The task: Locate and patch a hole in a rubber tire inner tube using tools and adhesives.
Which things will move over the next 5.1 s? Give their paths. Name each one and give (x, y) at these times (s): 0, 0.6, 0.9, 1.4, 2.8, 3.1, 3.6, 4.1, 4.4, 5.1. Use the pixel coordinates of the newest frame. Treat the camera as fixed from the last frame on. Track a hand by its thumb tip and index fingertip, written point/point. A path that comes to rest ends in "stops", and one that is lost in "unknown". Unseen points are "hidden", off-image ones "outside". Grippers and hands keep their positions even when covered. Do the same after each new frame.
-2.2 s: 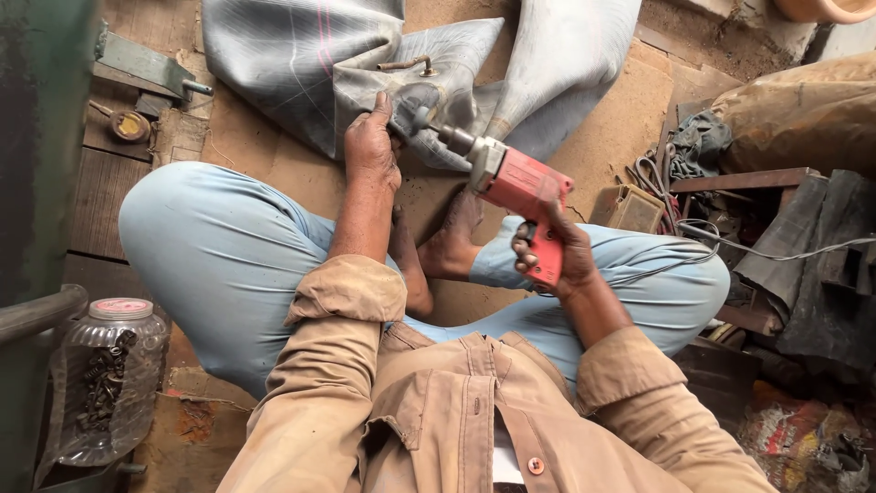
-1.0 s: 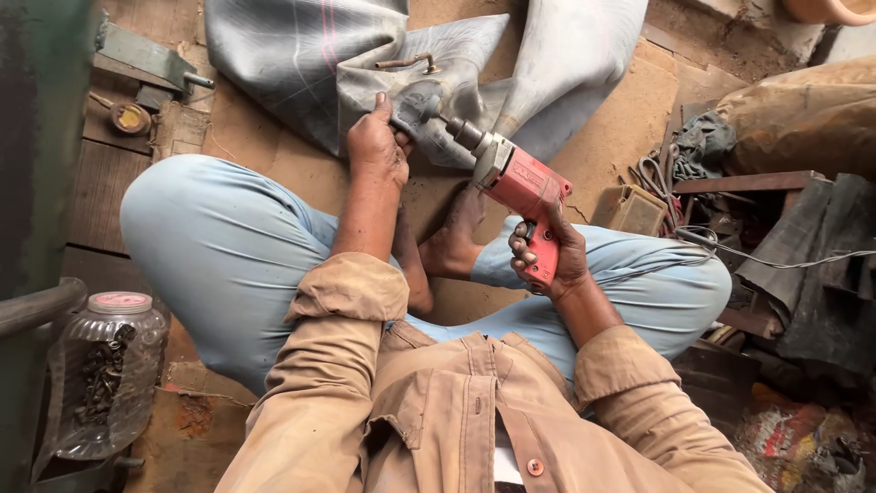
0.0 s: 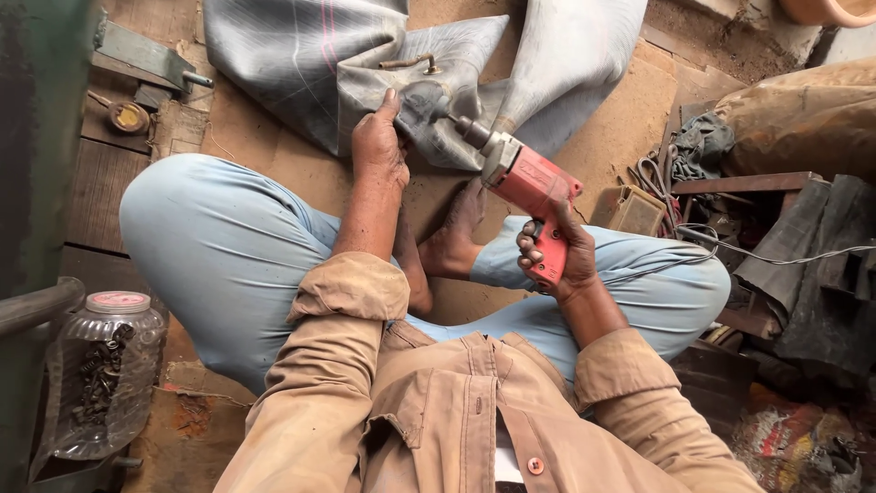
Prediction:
red electric drill: (531, 183) (521, 185) (518, 184) (505, 172) (507, 178) (509, 177) (510, 183) (504, 175) (508, 181) (503, 172)
right hand: (567, 203)/(531, 223) (555, 206)/(522, 230) (553, 203)/(519, 225) (543, 195)/(509, 215) stops

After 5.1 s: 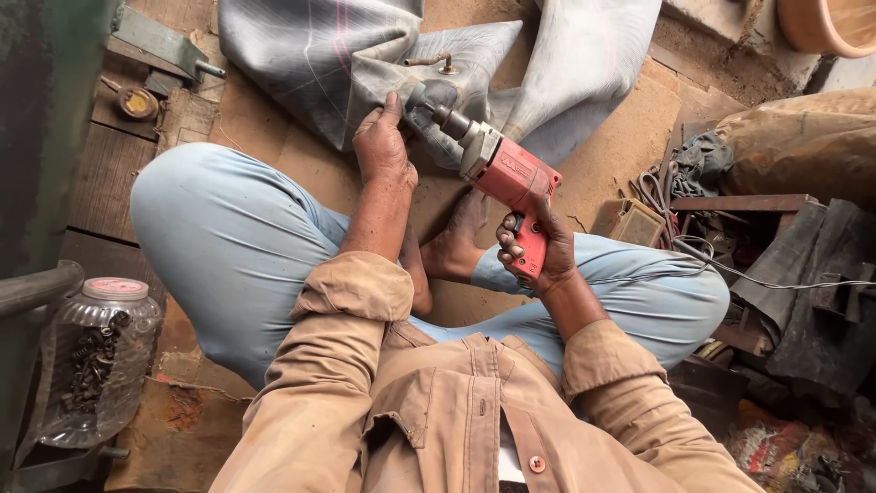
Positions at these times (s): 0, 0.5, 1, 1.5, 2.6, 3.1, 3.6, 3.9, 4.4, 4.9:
red electric drill: (511, 173) (514, 172) (515, 179) (517, 180) (515, 172) (515, 177) (514, 176) (543, 193) (523, 185) (546, 186)
right hand: (549, 199)/(513, 221) (550, 198)/(515, 218) (551, 201)/(516, 224) (551, 199)/(518, 221) (547, 195)/(516, 210) (552, 200)/(518, 217) (553, 198)/(520, 217) (580, 210)/(544, 228) (562, 205)/(528, 223) (580, 209)/(543, 221)

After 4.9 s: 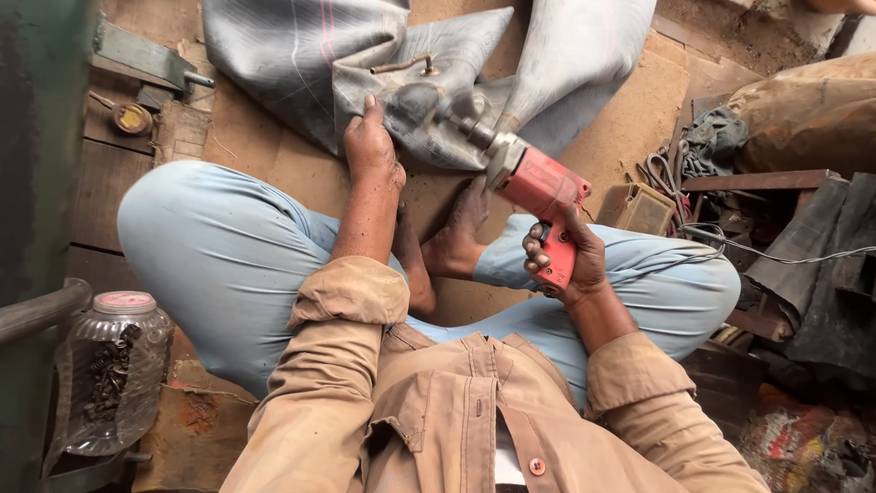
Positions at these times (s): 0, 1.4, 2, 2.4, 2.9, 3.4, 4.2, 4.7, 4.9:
red electric drill: (538, 183) (523, 183) (524, 177) (536, 176) (618, 134) (621, 138) (872, 334) (665, 408) (651, 407)
gray rubber inner tube: (428, 74) (429, 72) (434, 72) (438, 83) (437, 120) (434, 123) outside stops
left hand: (367, 94)/(386, 103) (364, 91)/(391, 97) (370, 85)/(397, 94) (378, 79)/(399, 93) (380, 56)/(401, 68) (388, 15)/(410, 28) (494, 74)/(476, 108) (665, 43)/outside (740, 64)/outside
right hand: (574, 205)/(537, 219) (561, 205)/(525, 228) (558, 202)/(523, 226) (578, 189)/(545, 215) (648, 144)/(607, 166) (657, 150)/(612, 164) (840, 318)/(841, 284) (669, 384)/(673, 375) (649, 383)/(648, 372)

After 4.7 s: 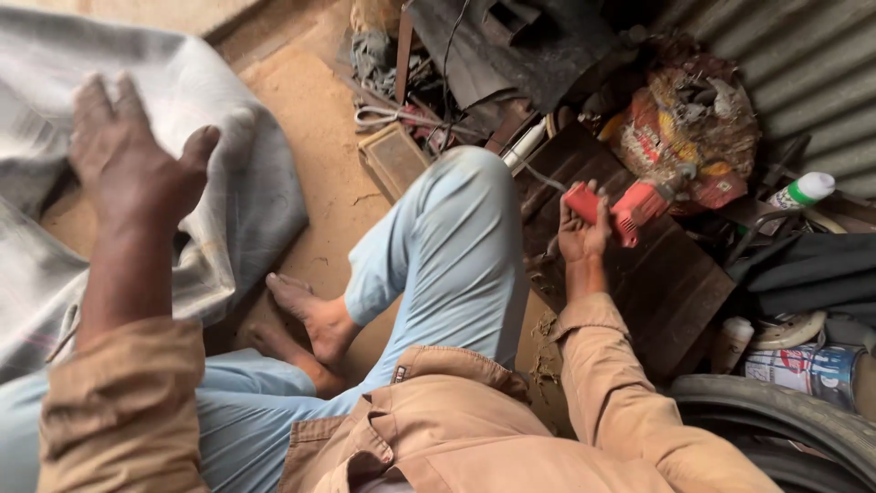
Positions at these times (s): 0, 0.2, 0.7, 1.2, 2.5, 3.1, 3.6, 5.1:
red electric drill: (630, 211) (626, 218) (628, 246) (620, 245) (638, 196) stops
left hand: (215, 137)/(115, 77) (267, 75)/(181, 2) outside (826, 73)/(843, 8) (442, 27)/outside outside outside unknown
right hand: (605, 200)/(602, 188) (600, 212)/(592, 204) (594, 242)/(569, 244) (579, 245)/(555, 258) (573, 129)/(594, 126) (583, 142)/(606, 136) (556, 140)/(586, 136) (574, 134)/(606, 126)

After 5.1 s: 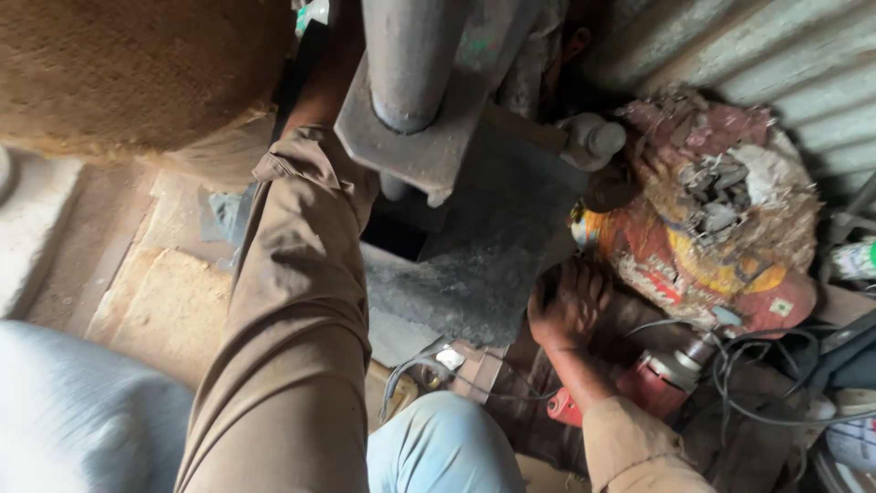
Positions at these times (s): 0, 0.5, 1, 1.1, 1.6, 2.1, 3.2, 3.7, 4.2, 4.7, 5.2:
gray rubber inner tube: (75, 411) (75, 411) (75, 411) (75, 411) (75, 411) (75, 411) outside outside outside outside outside
red adhesive can: hidden hidden hidden (303, 219) (249, 449) outside stops
round metal can lid: hidden hidden hidden (329, 159) (261, 403) (241, 401) stops
right hand: (536, 284)/(569, 255) (558, 283)/(582, 257) (537, 263)/(565, 234) (535, 248)/(563, 218) (510, 199)/(540, 175) unknown

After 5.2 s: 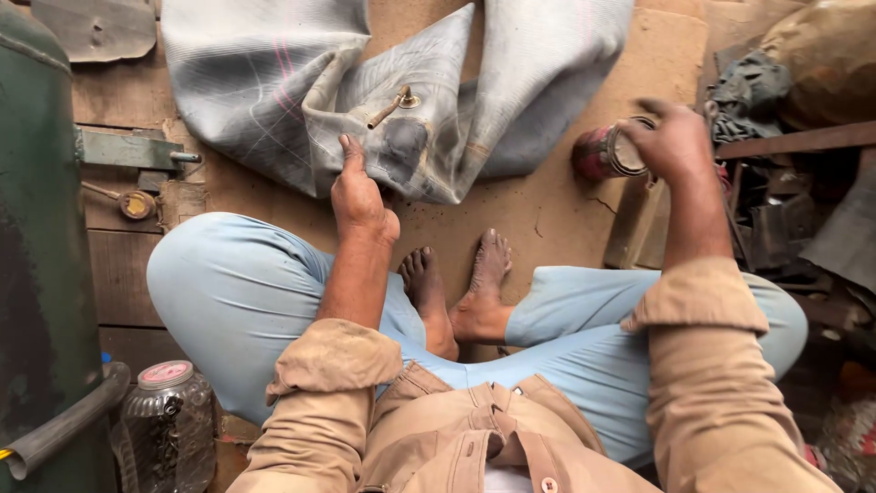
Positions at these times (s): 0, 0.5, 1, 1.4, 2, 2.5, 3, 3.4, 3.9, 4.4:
gray rubber inner tube: (407, 101) (413, 102) (399, 90) (387, 95) (389, 84) (399, 84) (412, 96) (410, 101) (410, 97) (389, 89)
red adhesive can: (606, 152) (606, 152) (606, 152) (606, 152) (606, 152) (606, 152) (606, 152) (606, 152) (577, 177) (693, 118)
round metal can lid: (631, 145) (633, 142) (586, 158) (573, 166) (572, 166) (587, 154) (627, 142) (531, 138) stops
left hand: (343, 134)/(369, 129) (345, 145)/(372, 136) (341, 126)/(367, 120) (335, 128)/(365, 118) (332, 130)/(350, 119) (343, 125)/(373, 115) (349, 146)/(373, 134) (346, 148)/(371, 138) (340, 149)/(369, 138) (339, 131)/(369, 118)
right hand: (615, 126)/(639, 102) (606, 162)/(667, 114) (567, 196)/(605, 128) (561, 196)/(609, 129) (555, 198)/(603, 134) (570, 180)/(610, 123) (632, 129)/(655, 114) (666, 120)/(646, 128) (564, 179)/(631, 141) (629, 139)/(755, 113)

